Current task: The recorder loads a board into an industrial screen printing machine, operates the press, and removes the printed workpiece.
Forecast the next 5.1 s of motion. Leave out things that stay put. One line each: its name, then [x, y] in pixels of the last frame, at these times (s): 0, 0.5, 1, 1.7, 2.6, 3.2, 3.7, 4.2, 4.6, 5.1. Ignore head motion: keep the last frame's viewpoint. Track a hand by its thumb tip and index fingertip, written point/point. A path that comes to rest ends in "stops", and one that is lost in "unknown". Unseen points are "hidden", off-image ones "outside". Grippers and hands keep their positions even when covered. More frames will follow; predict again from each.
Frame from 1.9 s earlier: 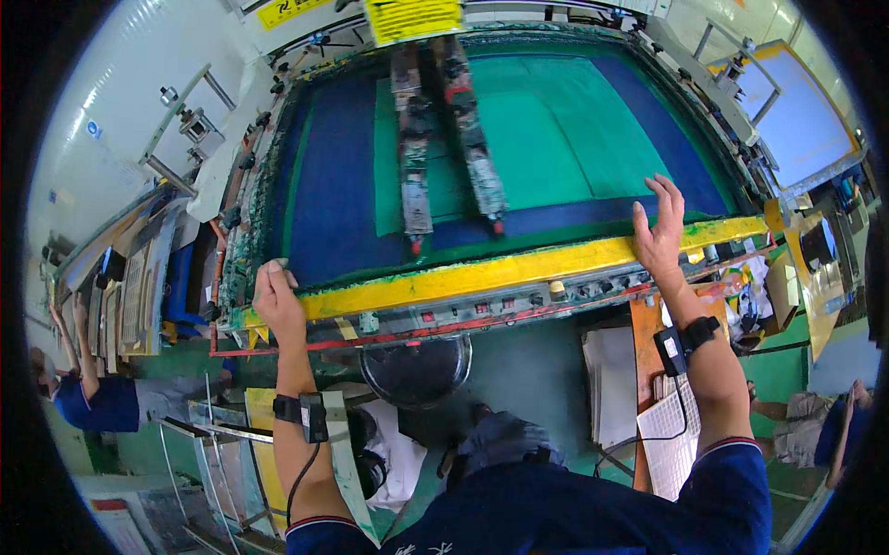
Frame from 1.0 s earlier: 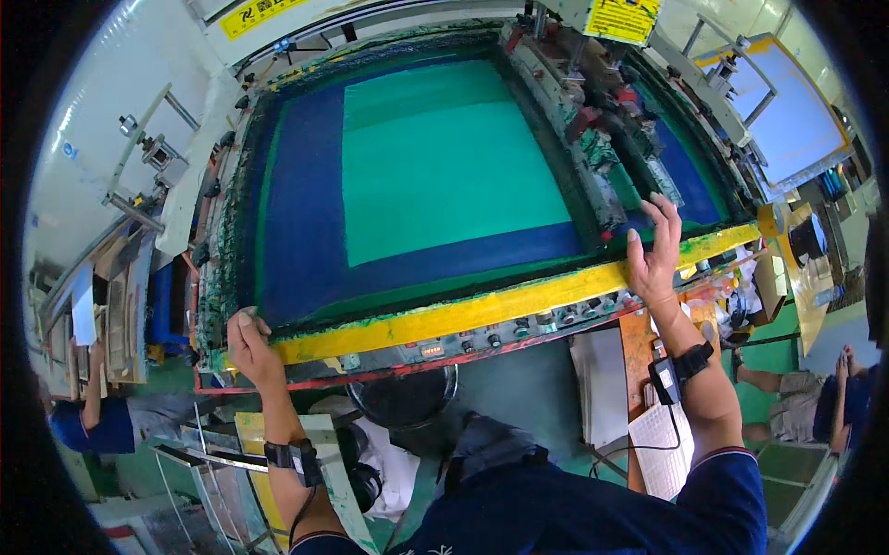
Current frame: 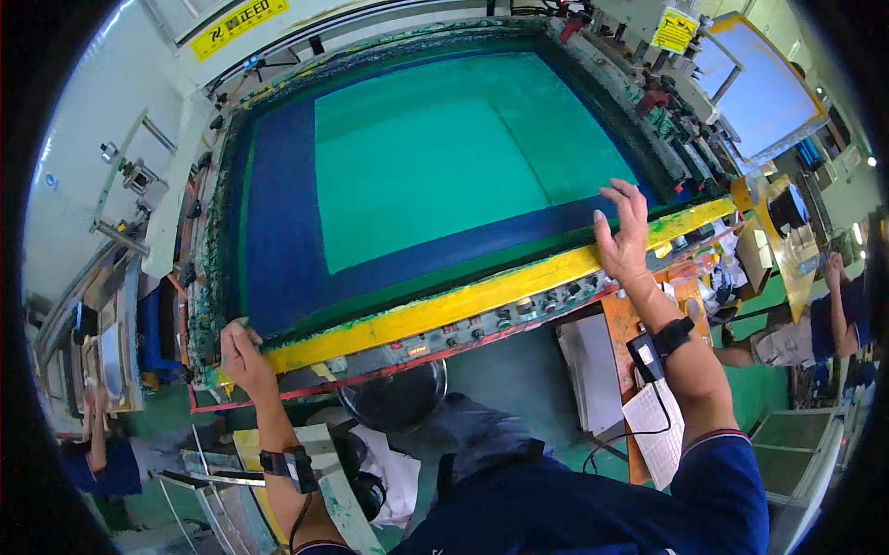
small grey wad of cloth: [249, 329] [247, 328] [247, 328] [211, 321] [215, 315] [215, 318] [232, 306] [221, 315] [199, 311] [169, 305]
left hand: [234, 325]/[245, 323] [233, 324]/[244, 319] [234, 325]/[245, 320] [230, 328]/[214, 315] [230, 321]/[218, 310] [225, 327]/[216, 314] [240, 314]/[232, 302] [226, 325]/[222, 313] [215, 320]/[212, 309] [164, 317]/[162, 302]
right hand: [603, 213]/[607, 190] [603, 207]/[612, 179] [605, 208]/[612, 183] [603, 206]/[607, 184] [601, 201]/[604, 180] [593, 207]/[606, 177] [618, 204]/[626, 176] [600, 209]/[610, 183] [590, 210]/[604, 184] [632, 161]/[638, 140]

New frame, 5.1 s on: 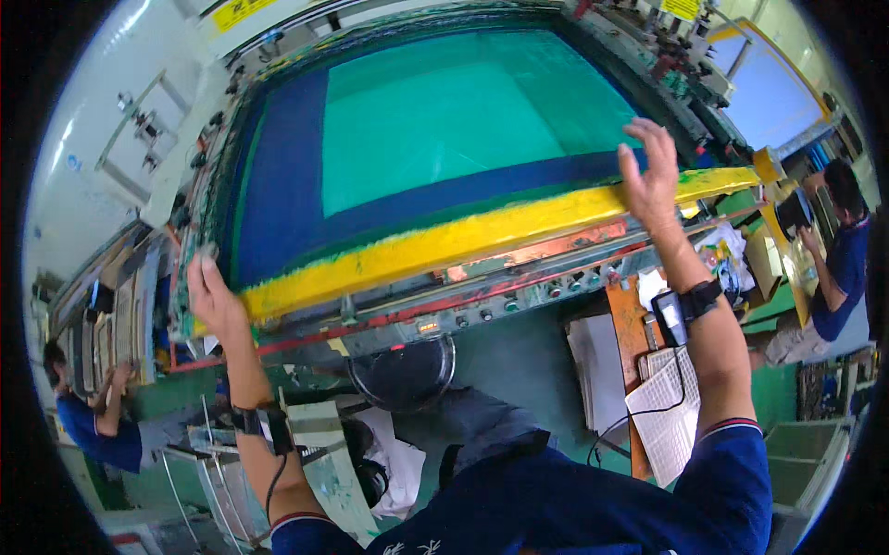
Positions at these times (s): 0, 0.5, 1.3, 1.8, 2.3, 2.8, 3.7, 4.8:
white paper sheet with green print: hidden [401, 201] [444, 193] [450, 205] [454, 211] [525, 215] [523, 223] [501, 238]
left hand: [201, 262]/[200, 251] [214, 353]/[211, 328] [326, 267]/[310, 256] [327, 288]/[325, 280] [323, 274]/[326, 266] [505, 165]/[498, 155] [436, 256]/[442, 224] [487, 308]/[470, 300]
right hand: [626, 149]/[631, 130] [767, 177]/[760, 139] [575, 190]/[577, 182] [607, 190]/[605, 186] [603, 228]/[598, 225] [592, 239]/[589, 238] [579, 251]/[570, 259] [533, 291]/[507, 271]

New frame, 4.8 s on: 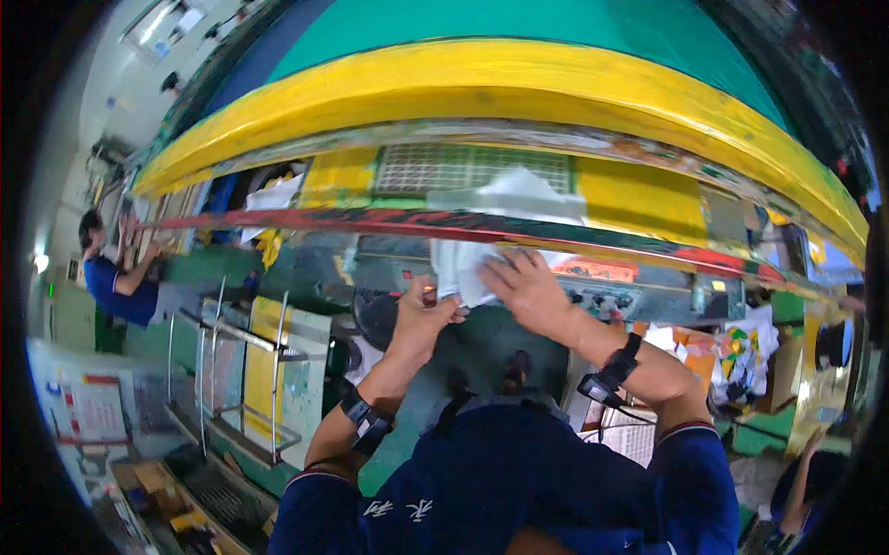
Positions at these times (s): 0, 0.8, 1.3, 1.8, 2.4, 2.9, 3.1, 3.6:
white paper sheet with green print: [500, 236] [291, 215] [276, 199] stops
small grey wad of cloth: hidden hidden hidden hidden hidden [418, 323] [425, 326] [465, 324]
left hand: [458, 294]/[450, 281] [253, 251]/[257, 244] [283, 229]/[280, 219] [285, 229]/[283, 222] [370, 303]/[372, 296] [416, 324]/[421, 319] [422, 327]/[426, 323] [462, 326]/[467, 319]
right hand: [509, 297]/[490, 270] [367, 323]/[346, 316] [381, 337]/[377, 320] [591, 315]/[598, 300] [790, 241]/[779, 222] [757, 228]/[739, 221] [714, 197]/[712, 189] [667, 230]/[666, 219]

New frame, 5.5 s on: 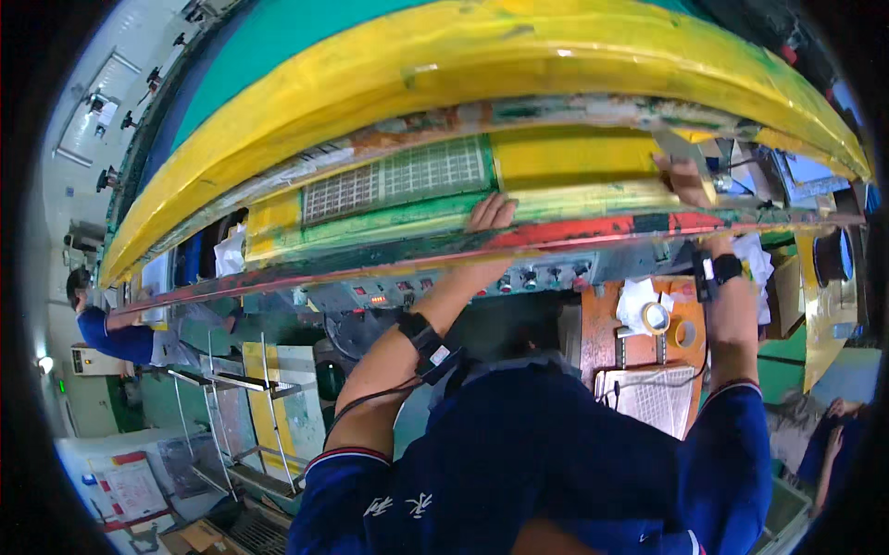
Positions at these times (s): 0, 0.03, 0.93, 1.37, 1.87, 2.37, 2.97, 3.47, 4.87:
left hand: [522, 238]/[518, 205] [516, 240]/[512, 207] [539, 237]/[538, 207] [492, 257]/[490, 230] [321, 241]/[322, 242] [330, 239]/[323, 222] [322, 232]/[312, 215] [320, 232]/[309, 217] [322, 261]/[318, 240]
right hand: [663, 159]/[669, 167] [653, 158]/[658, 168] [559, 245]/[558, 207] [575, 231]/[574, 199] [533, 195]/[541, 185] [531, 141]/[532, 142] [518, 129]/[525, 134] [520, 128]/[524, 130] [505, 276]/[506, 266]

